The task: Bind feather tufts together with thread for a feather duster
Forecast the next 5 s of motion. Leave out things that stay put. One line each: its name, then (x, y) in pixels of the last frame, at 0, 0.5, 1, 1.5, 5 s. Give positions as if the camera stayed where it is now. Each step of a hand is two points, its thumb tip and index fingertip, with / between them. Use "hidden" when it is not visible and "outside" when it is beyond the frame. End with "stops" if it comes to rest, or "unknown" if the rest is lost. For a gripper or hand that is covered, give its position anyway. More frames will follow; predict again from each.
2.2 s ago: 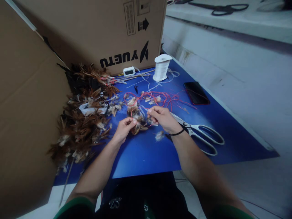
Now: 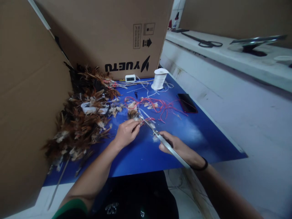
short pink thread: (148, 120) (149, 121) (150, 122) (149, 124) (148, 128)
left hand: (140, 126)/(143, 125) (141, 128)/(143, 127) (141, 129)/(144, 128) (141, 130)/(143, 129) (112, 132)/(113, 131)

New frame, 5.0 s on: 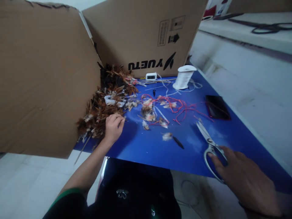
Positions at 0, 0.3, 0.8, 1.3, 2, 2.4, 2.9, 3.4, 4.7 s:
left hand: (123, 121)/(124, 120) (146, 117)/(146, 116) (148, 119)/(148, 120) (146, 120)/(148, 118) (146, 116)/(147, 111) (146, 117)/(148, 116) (142, 113)/(143, 114) (144, 113)/(144, 115) (147, 119)/(148, 118)

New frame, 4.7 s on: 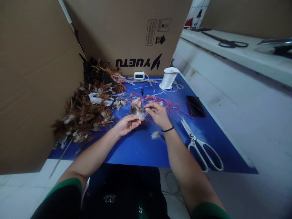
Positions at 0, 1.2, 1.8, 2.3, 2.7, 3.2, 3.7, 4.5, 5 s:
brown and white feather bunch: (139, 114) (139, 113) (139, 112) (139, 113) (138, 113) (127, 106) (126, 105) (135, 112) (136, 114)
left hand: (137, 118)/(138, 118) (139, 116)/(138, 118) (139, 118)/(138, 118) (138, 117)/(138, 116) (134, 113)/(134, 116) (127, 108)/(127, 111) (127, 108)/(126, 111) (131, 113)/(132, 116) (132, 116)/(133, 115)
right hand: (145, 109)/(145, 108) (140, 117)/(144, 115) (139, 115)/(140, 116) (138, 116)/(140, 117) (144, 108)/(145, 114) (143, 118)/(142, 118) (134, 121)/(134, 119) (139, 114)/(137, 113) (140, 114)/(136, 115)

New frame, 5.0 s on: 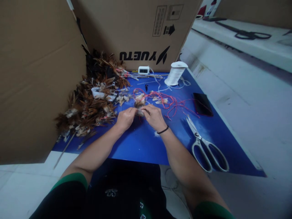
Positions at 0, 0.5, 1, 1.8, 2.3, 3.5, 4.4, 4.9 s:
brown and white feather bunch: (139, 110) (139, 108) (141, 110) (135, 102) (135, 103) (124, 98) (136, 105) (139, 106)
small white downy feather: (156, 134) (156, 134) (156, 134) (158, 132) (155, 123) hidden hidden hidden
left hand: (135, 112)/(136, 111) (137, 112)/(138, 114) (136, 110)/(137, 112) (133, 105)/(131, 108) (132, 105)/(131, 107) (126, 103)/(125, 104) (135, 105)/(133, 109) (136, 106)/(134, 109)
right hand: (143, 110)/(140, 111) (143, 111)/(139, 112) (147, 106)/(145, 107) (161, 130)/(157, 129) (161, 125)/(159, 125) (140, 111)/(140, 113) (139, 110)/(140, 108) (141, 109)/(142, 107)

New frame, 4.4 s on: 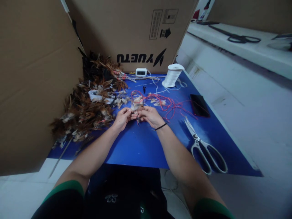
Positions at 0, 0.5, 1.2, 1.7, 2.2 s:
right hand: (138, 113)/(139, 111) (139, 112)/(140, 110) (142, 108)/(144, 108) (143, 106)/(144, 107) (139, 111)/(139, 109)

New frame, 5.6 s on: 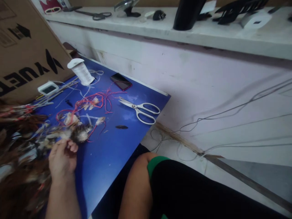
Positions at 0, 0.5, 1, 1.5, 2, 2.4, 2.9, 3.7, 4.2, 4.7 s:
brown and white feather bunch: (65, 134) (66, 134) (60, 135) (47, 140) (41, 146) (43, 145) (67, 138) (71, 137) (70, 136) (67, 136)
left hand: (71, 141)/(66, 142) (71, 140)/(66, 142) (64, 141)/(63, 144) (51, 143)/(56, 146) (47, 148)/(50, 150) (50, 147)/(52, 150) (65, 142)/(65, 145) (69, 141)/(69, 145) (62, 144)/(61, 146) (62, 144)/(62, 146)

